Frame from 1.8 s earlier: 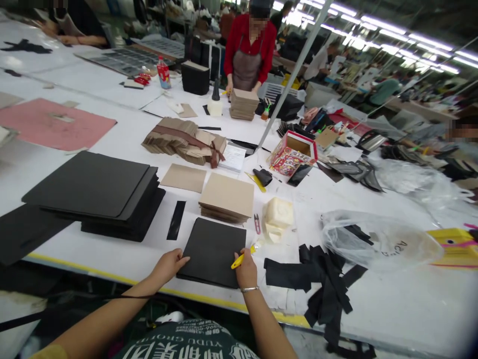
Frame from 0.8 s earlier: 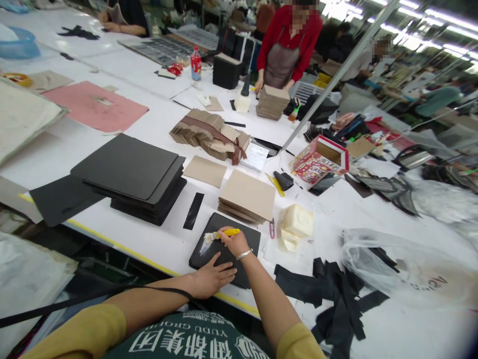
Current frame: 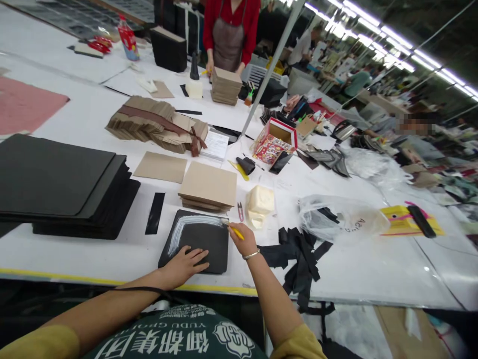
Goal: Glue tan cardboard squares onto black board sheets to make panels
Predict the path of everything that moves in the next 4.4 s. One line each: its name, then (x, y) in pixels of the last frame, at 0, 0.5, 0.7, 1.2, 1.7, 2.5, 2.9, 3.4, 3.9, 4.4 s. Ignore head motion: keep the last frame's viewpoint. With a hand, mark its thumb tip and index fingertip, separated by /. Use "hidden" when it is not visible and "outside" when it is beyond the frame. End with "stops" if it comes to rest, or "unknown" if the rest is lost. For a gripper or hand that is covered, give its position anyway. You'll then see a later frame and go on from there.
yellow-handled glue brush: (234, 230) (232, 281) (254, 237) (234, 192) (234, 193) (236, 242) (233, 237) (231, 237) (232, 237) (230, 234)
tan cardboard square: (210, 183) (210, 183) (210, 183) (210, 183) (212, 180) (201, 238) stops
left hand: (196, 270)/(208, 266) (195, 273)/(208, 268) (197, 243)/(202, 239) (190, 179)/(187, 179) (192, 173)/(193, 170) (176, 234)/(172, 242) (175, 231)/(173, 235) stops
right hand: (230, 230)/(228, 228) (228, 278)/(223, 273) (248, 235)/(245, 227) (228, 191)/(231, 190) (229, 191)/(231, 190) (231, 237)/(233, 239) (228, 233)/(230, 235) (229, 234)/(229, 234) stops

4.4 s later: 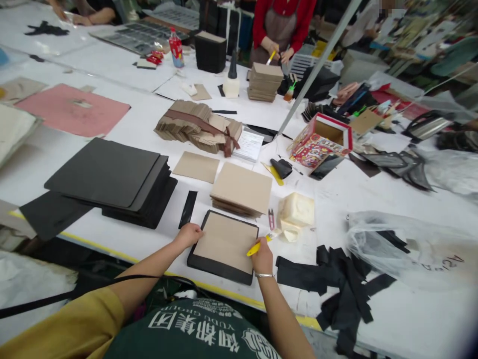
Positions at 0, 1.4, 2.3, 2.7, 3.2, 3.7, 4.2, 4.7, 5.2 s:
yellow-handled glue brush: (259, 245) (268, 241) (300, 294) (291, 291) (269, 259) (262, 240) (258, 254) (253, 257) (254, 254)
black fabric strip: hidden (302, 280) (301, 282) (259, 287) (232, 246) (234, 228) (237, 242) (232, 247) (227, 246)
left hand: (205, 232)/(201, 238) (229, 263)/(240, 254) (230, 263)/(240, 257) (250, 283)/(256, 256) (216, 241)/(209, 243) (214, 221)/(213, 221) (225, 237)/(229, 237) (220, 259)/(222, 262) (216, 238)/(215, 239)
right hand: (257, 249)/(256, 243) (264, 233)/(261, 236) (296, 298)/(292, 291) (274, 288)/(283, 282) (261, 251)/(265, 252) (255, 236)/(258, 235) (253, 254)/(249, 249) (240, 258)/(247, 248) (245, 251)/(248, 249)

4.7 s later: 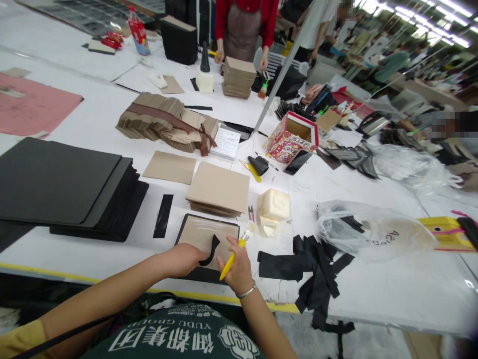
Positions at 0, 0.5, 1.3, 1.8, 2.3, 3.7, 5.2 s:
yellow-handled glue brush: (232, 257) (234, 254) (239, 248) (245, 227) (242, 225) (231, 240) (233, 261)
black fabric strip: (211, 250) (205, 250) (209, 247) (211, 225) stops
black board sheet: (49, 179) (49, 179) (49, 179) (49, 179) (49, 179) (49, 179) (21, 188)
left hand: (200, 265)/(202, 267) (193, 243)/(193, 245) (192, 242)/(191, 243) (190, 222)/(186, 220) (189, 220)/(184, 217) (204, 243)/(203, 221) outside
right hand: (220, 261)/(226, 250) (224, 252)/(227, 250) (230, 247)/(234, 244) (236, 225)/(243, 223) (235, 223)/(240, 221) (230, 244)/(226, 235) (222, 261)/(229, 251)

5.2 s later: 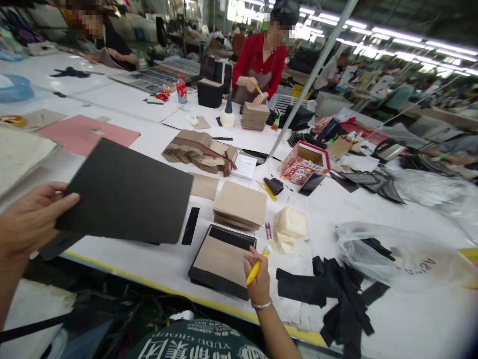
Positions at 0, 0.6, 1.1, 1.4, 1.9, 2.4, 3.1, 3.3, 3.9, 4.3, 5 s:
yellow-handled glue brush: (257, 266) (262, 268) (318, 264) (306, 253) (307, 260) (320, 240) (241, 182) (262, 184) (278, 234) (317, 246) (278, 260)
black board sheet: (125, 192) (227, 262) stops
tan cardboard square: (240, 203) (240, 203) (240, 203) (240, 203) (240, 203) (240, 203) (240, 203) (240, 203) (240, 203) (240, 203) (229, 233)
left hand: (87, 195)/(85, 192) (203, 258)/(200, 258) (216, 290)/(229, 272) (218, 286)/(229, 274) (231, 267)/(237, 258) (248, 235)/(255, 221) (251, 240)/(254, 219) (250, 234)/(254, 219) (247, 220)/(249, 216) (246, 219)/(247, 219) (214, 243)/(215, 233)
right hand: (248, 265)/(253, 257) (256, 264)/(259, 263) (317, 256)/(307, 258) (299, 247)/(295, 250) (300, 253)/(297, 253) (313, 232)/(306, 233) (238, 179)/(237, 183) (257, 181)/(256, 186) (272, 230)/(268, 228) (313, 237)/(308, 231) (267, 254)/(273, 253)

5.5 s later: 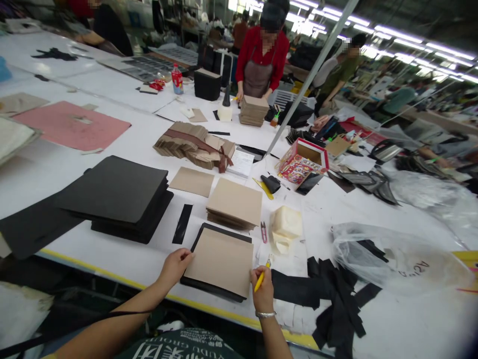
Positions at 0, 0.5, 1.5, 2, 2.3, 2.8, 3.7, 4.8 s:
yellow-handled glue brush: (261, 277) (258, 268) (258, 266) (254, 265) (254, 266) (245, 261) (233, 237) (284, 301)
left hand: (194, 254)/(192, 260) (195, 248)/(192, 256) (197, 248)/(193, 255) (191, 248)/(189, 244) (195, 248)/(192, 252) (205, 253)/(217, 246) (212, 267)/(219, 255) (213, 271)/(218, 259)
right hand: (252, 271)/(257, 272) (250, 263)/(254, 264) (252, 263)/(255, 260) (248, 262)/(253, 259) (249, 262)/(253, 260) (245, 261)/(244, 251) (233, 234)/(229, 234) (278, 303)/(278, 296)

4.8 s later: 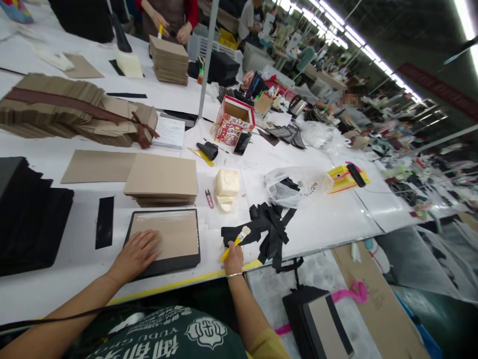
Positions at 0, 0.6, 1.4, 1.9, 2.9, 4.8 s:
yellow-handled glue brush: (233, 245) (233, 244) (198, 217) (197, 211) (197, 209) (181, 234)
black fabric strip: (239, 235) (236, 236) (162, 217) (163, 212) (165, 213) (147, 216)
left hand: (157, 253)/(161, 240) (160, 251)/(163, 234) (139, 217)/(135, 227) (139, 214)/(132, 223) (142, 214)/(134, 225) outside
right hand: (229, 249)/(229, 244) (225, 243)/(228, 238) (190, 214)/(195, 213) (189, 210)/(193, 207) (193, 213)/(194, 207) (168, 235)/(174, 223)

